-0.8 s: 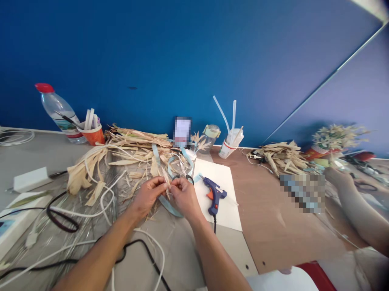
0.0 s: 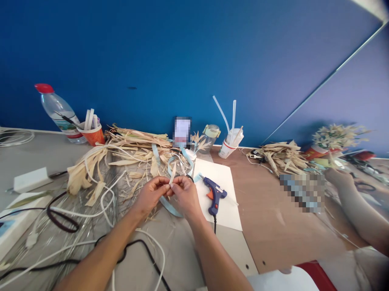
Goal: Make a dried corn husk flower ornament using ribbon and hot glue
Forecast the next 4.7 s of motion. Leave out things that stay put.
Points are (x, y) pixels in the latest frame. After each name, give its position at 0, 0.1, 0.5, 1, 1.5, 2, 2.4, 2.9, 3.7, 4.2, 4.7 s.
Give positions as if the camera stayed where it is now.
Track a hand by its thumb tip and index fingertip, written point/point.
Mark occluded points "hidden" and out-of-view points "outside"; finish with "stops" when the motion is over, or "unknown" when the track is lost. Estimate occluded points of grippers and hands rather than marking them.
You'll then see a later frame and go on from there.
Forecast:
pale corn husk strip: (172, 177) (171, 178) (168, 176) (170, 176) (171, 176) (172, 175) (176, 178) (176, 181) (170, 177) (143, 163) (133, 163)
thin corn husk sliver: hidden hidden hidden hidden hidden hidden hidden hidden (196, 166) (192, 162) (175, 163)
left hand: (172, 185)/(170, 183) (171, 185)/(170, 184) (168, 183)/(167, 186) (170, 184)/(168, 189) (171, 185)/(168, 190) (171, 184)/(170, 188) (173, 187)/(173, 190) (174, 190)/(173, 194) (169, 185)/(168, 188) (151, 173)/(153, 169) (145, 172)/(150, 171)
right hand: (172, 185)/(173, 183) (172, 185)/(173, 183) (172, 184)/(171, 185) (170, 184)/(170, 186) (171, 185)/(172, 186) (174, 181)/(173, 178) (178, 177)/(178, 183) (178, 179)/(181, 184) (197, 171)/(199, 175) (189, 172)/(191, 171) (174, 165)/(173, 170)

